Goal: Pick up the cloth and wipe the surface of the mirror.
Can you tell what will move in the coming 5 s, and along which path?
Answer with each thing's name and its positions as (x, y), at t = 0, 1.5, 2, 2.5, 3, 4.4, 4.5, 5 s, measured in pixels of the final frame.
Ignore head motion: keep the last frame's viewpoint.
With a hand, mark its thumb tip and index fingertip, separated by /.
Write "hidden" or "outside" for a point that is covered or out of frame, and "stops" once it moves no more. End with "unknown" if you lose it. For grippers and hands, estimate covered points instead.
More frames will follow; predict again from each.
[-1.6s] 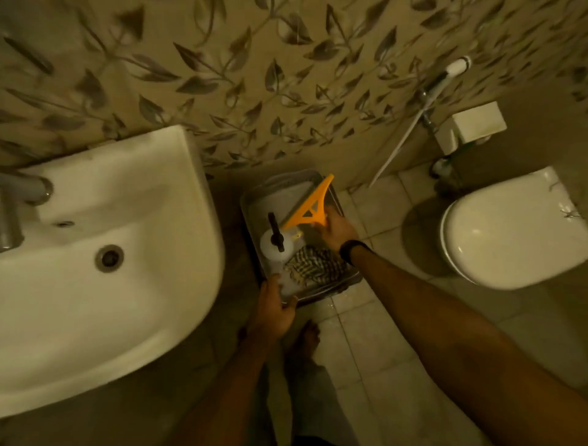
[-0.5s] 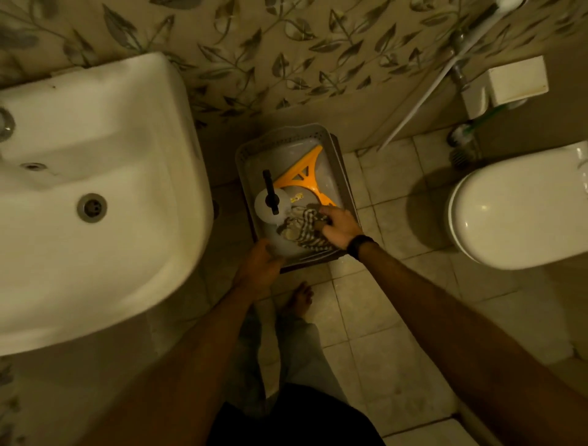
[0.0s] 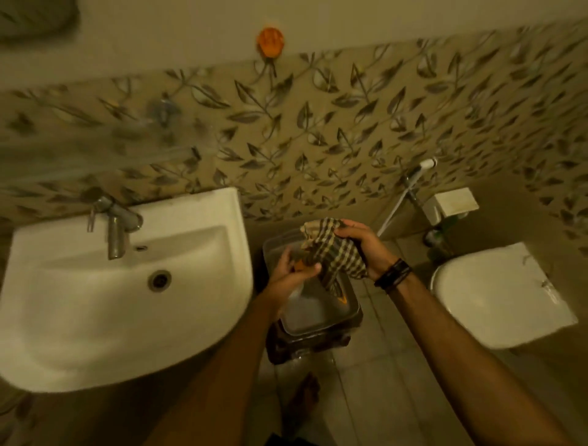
checkered cloth: (334, 248) (71, 226) outside hidden hidden hidden hidden hidden
left hand: (317, 270)/(300, 249) (87, 191)/(105, 189) outside unknown
right hand: (334, 235)/(323, 230) (111, 203)/(112, 192) outside unknown

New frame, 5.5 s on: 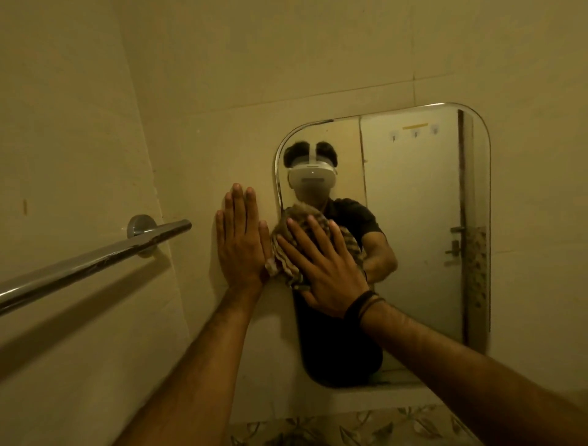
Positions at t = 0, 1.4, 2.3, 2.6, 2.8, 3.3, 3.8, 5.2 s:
checkered cloth: (311, 246) (335, 367) (405, 362) (343, 362) (398, 352) (434, 346) (468, 315) (359, 251)
left hand: (259, 219)/(244, 191) (266, 244)/(242, 216) (272, 243)/(240, 219) (277, 255)/(244, 233) (279, 265)/(246, 243) (277, 269)/(246, 248) stops
right hand: (292, 278)/(282, 233) (331, 402)/(312, 356) (388, 386)/(384, 341) (345, 396)/(324, 353) (393, 381)/(384, 339) (412, 368)/(418, 326) (448, 335)/(465, 293) (343, 279)/(337, 238)

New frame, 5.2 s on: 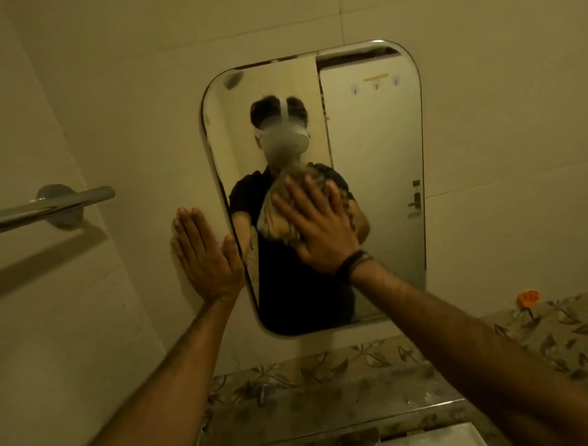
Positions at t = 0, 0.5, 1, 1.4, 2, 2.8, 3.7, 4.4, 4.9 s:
checkered cloth: (301, 206) (275, 215) (224, 100) (291, 79) (387, 74) (350, 111) (352, 276) (461, 360) outside
left hand: (223, 234)/(188, 213) (195, 168)/(164, 138) (203, 167)/(172, 139) (201, 163)/(172, 135) (200, 166)/(170, 136) (200, 164)/(169, 141) (214, 198)/(184, 173) (293, 322)/(264, 306) outside
right hand: (288, 235)/(279, 194) (271, 247)/(245, 205) (221, 145)/(192, 87) (259, 119)/(259, 55) (363, 104)/(377, 42) (314, 147)/(319, 91) (355, 304)/(331, 268) (473, 357)/(458, 329) outside

